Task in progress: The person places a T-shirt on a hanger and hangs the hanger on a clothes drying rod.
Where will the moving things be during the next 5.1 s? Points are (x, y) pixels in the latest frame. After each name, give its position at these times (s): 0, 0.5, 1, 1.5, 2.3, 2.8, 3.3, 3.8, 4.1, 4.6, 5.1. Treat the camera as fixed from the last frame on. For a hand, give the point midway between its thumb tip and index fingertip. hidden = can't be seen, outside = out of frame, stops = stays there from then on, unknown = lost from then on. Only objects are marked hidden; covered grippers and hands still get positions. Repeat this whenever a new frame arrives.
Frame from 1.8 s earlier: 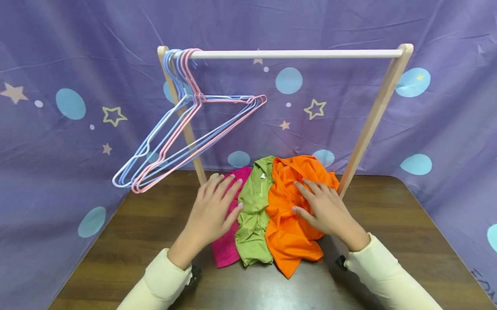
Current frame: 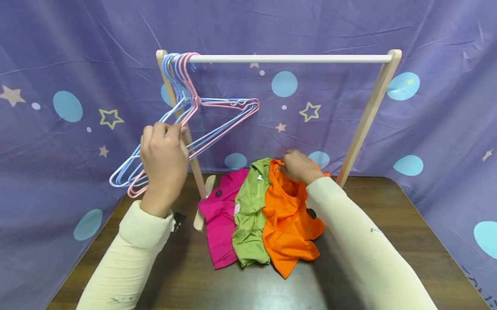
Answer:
pink wire hanger: (196, 119) (196, 117) (199, 108) (205, 116) (236, 156) (243, 168) (245, 170) (244, 170) (246, 172) (248, 172) (250, 171)
left hand: (175, 125) (174, 124) (177, 116) (180, 125) (211, 164) (221, 176) (223, 177) (221, 178) (222, 179) (225, 180) (228, 179)
right hand: (276, 169) (281, 171) (288, 168) (290, 152) (301, 146) (299, 149) (287, 161) (288, 153) (285, 156) (277, 162) (265, 164)

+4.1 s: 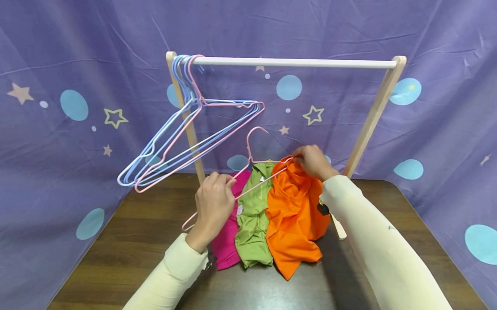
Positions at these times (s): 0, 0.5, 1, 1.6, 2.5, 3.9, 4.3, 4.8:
pink wire hanger: (249, 173) (251, 174) (253, 173) (253, 172) (252, 172) (255, 168) (258, 165) (264, 162)
left hand: (227, 180) (229, 181) (232, 180) (233, 180) (230, 181) (236, 178) (239, 174) (252, 177)
right hand: (288, 158) (280, 164) (269, 166) (264, 165) (274, 155) (254, 155) (259, 151) (266, 148)

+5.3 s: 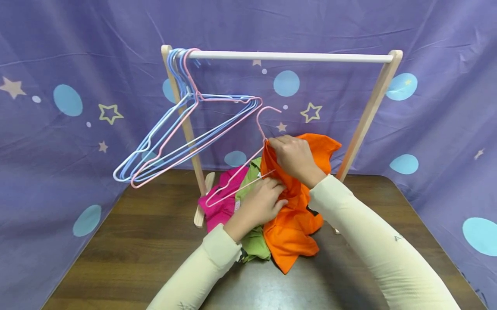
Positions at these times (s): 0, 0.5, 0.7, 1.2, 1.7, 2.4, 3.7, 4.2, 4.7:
pink wire hanger: (265, 156) (266, 156) (269, 155) (282, 151) (292, 149) (297, 148) (292, 148) stops
orange T-shirt: (294, 202) (296, 201) (296, 201) (296, 200) (295, 198) (290, 198) (286, 197) stops
left hand: (281, 194) (285, 214) (283, 215) (275, 215) (264, 209) (246, 206) (247, 181) (233, 188) (235, 183)
right hand: (266, 143) (266, 143) (269, 142) (284, 142) (294, 141) (298, 140) (291, 139) stops

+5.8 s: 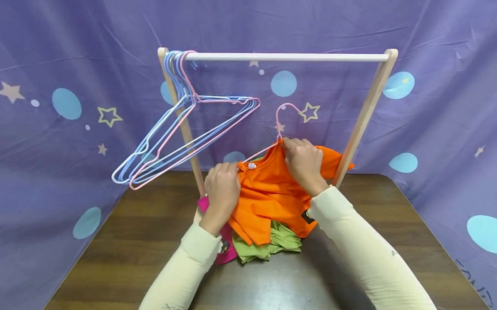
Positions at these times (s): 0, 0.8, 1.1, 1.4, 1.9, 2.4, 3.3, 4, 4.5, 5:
pink wire hanger: (280, 152) (277, 157) (275, 159) (273, 159) (267, 156) (262, 155) (256, 152) (269, 157) (267, 157) (274, 161)
orange T-shirt: (276, 193) (268, 194) (268, 195) (267, 195) (263, 195) (260, 194) (260, 193) (262, 195) (263, 195) (262, 201)
left hand: (229, 167) (222, 169) (219, 172) (215, 171) (209, 167) (203, 164) (199, 164) (208, 166) (208, 166) (214, 170)
right hand: (279, 142) (285, 150) (291, 156) (294, 158) (298, 158) (299, 160) (319, 158) (301, 156) (313, 157) (294, 162)

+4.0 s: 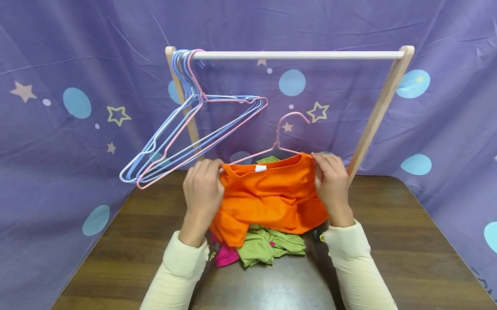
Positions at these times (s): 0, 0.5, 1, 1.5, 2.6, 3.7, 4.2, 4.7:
pink wire hanger: (276, 158) (274, 158) (281, 162) (295, 152) (281, 157) (266, 160) (265, 159) (259, 158)
right hand: (309, 157) (322, 158) (302, 162) (316, 158) (307, 159) (301, 161) (301, 163) (312, 163)

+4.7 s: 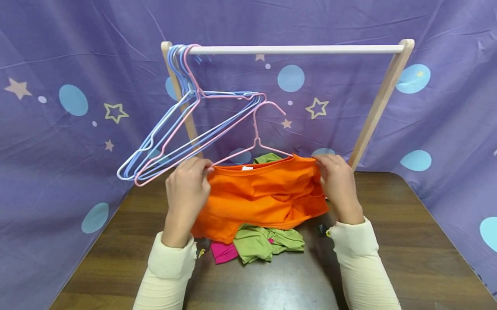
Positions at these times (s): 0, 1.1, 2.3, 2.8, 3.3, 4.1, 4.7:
pink wire hanger: (257, 154) (264, 157) (286, 171) (288, 174) (292, 172) (306, 152) (328, 122)
orange T-shirt: (259, 195) (259, 199) (267, 208) (269, 209) (266, 207) (275, 196) (290, 205)
left hand: (206, 166) (215, 172) (243, 194) (251, 198) (201, 166) (156, 150) (152, 153)
right hand: (311, 159) (298, 157) (275, 163) (279, 164) (283, 163) (300, 141) (323, 106)

